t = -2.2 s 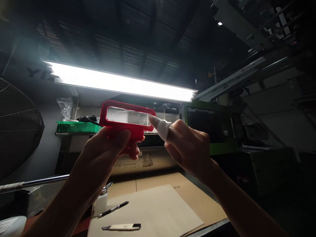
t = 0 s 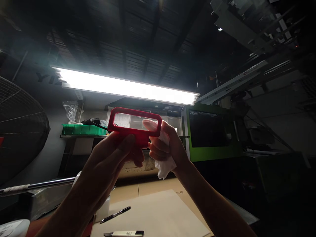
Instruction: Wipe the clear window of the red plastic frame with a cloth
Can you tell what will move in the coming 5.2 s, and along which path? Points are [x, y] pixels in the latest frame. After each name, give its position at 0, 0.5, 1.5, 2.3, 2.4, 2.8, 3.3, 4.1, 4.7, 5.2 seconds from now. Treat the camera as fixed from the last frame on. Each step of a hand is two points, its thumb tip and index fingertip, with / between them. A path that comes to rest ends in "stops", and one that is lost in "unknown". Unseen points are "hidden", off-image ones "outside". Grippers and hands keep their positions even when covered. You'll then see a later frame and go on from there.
red plastic frame with clear window: [134, 127] [131, 126] [131, 128] [130, 130] [131, 130] [131, 130] [130, 130] [130, 131] [131, 134] [135, 135]
white cloth: [163, 153] [162, 153] [160, 154] [161, 137] [160, 137] [159, 148] [161, 147] [167, 128] [174, 126] [148, 139]
left hand: [135, 139]/[142, 142] [133, 137]/[138, 142] [135, 139]/[140, 143] [133, 140]/[139, 144] [134, 140]/[140, 145] [134, 139]/[140, 146] [132, 139]/[138, 143] [132, 141]/[139, 141] [133, 143]/[139, 147] [139, 144]/[141, 150]
right hand: [161, 122]/[145, 124] [162, 124]/[157, 136] [163, 124]/[152, 130] [157, 145]/[149, 138] [154, 143]/[151, 139] [155, 151]/[157, 155] [157, 153]/[160, 158] [164, 133]/[155, 127] [170, 132]/[162, 122] [144, 144]/[148, 141]

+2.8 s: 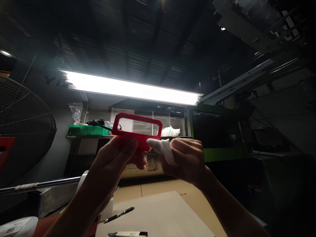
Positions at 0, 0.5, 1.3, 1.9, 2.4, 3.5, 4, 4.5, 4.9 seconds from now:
red plastic frame with clear window: [137, 130] [136, 130] [136, 132] [137, 134] [141, 136] [139, 137] [118, 206] outside outside
white cloth: [164, 149] [166, 148] [173, 129] [179, 127] [153, 139] [150, 157] [175, 189] [107, 218] [97, 211]
left hand: [140, 139]/[146, 146] [138, 140]/[144, 144] [138, 142]/[144, 142] [139, 143]/[145, 147] [145, 144]/[147, 150] [143, 147]/[143, 151] [110, 211]/[112, 217] outside [51, 219]/[47, 234]
right hand: [160, 152]/[162, 156] [162, 153]/[165, 159] [169, 134]/[160, 127] [176, 132]/[167, 123] [150, 145]/[154, 141] [146, 162]/[153, 158] [159, 192]/[171, 205] [95, 215]/[94, 217] [85, 201]/[90, 205]

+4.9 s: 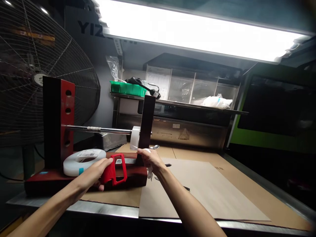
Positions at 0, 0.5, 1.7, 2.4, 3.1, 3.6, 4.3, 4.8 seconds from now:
red plastic frame with clear window: [115, 169] [120, 165] [134, 163] [134, 163] [132, 163] [131, 164] [130, 165] [126, 169]
white cloth: [149, 160] [146, 163] [153, 180] [151, 177] [159, 172] [172, 168] [153, 151] [162, 164]
cream utility knife: [186, 189] [186, 189] [186, 189] [186, 189] [186, 189] [170, 170] [149, 150] [158, 156]
left hand: [116, 156]/[115, 165] [123, 149]/[123, 158] [142, 160]/[135, 160] [143, 157]/[135, 159] [140, 158]/[133, 159] [139, 158]/[133, 158] [139, 159]/[133, 161] [135, 161]/[127, 168]
right hand: [138, 150]/[143, 154] [137, 154]/[139, 156] [141, 175]/[141, 177] [141, 176]/[142, 178] [156, 173]/[154, 170] [167, 170]/[167, 170] [151, 149]/[152, 152] [159, 157]/[159, 159]

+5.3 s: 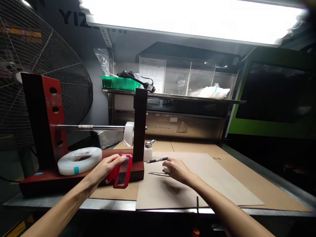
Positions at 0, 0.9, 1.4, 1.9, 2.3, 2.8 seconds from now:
red plastic frame with clear window: [121, 171] [129, 176] [124, 162] [117, 159] [117, 157] [121, 159]
white cloth: [166, 169] [146, 173] [134, 174] [145, 152] [141, 152] [142, 161]
cream utility knife: [163, 174] [172, 175] stops
left hand: [128, 155]/[123, 164] [118, 174]/[125, 174] [112, 154]/[112, 152] [109, 152]/[111, 152] [110, 151]/[113, 151] [115, 149]/[117, 152]
right hand: [164, 170]/[164, 172] [132, 183]/[134, 181] [134, 176]/[130, 172] [134, 144]/[139, 151] [129, 146]/[135, 149] [129, 155]/[133, 158]

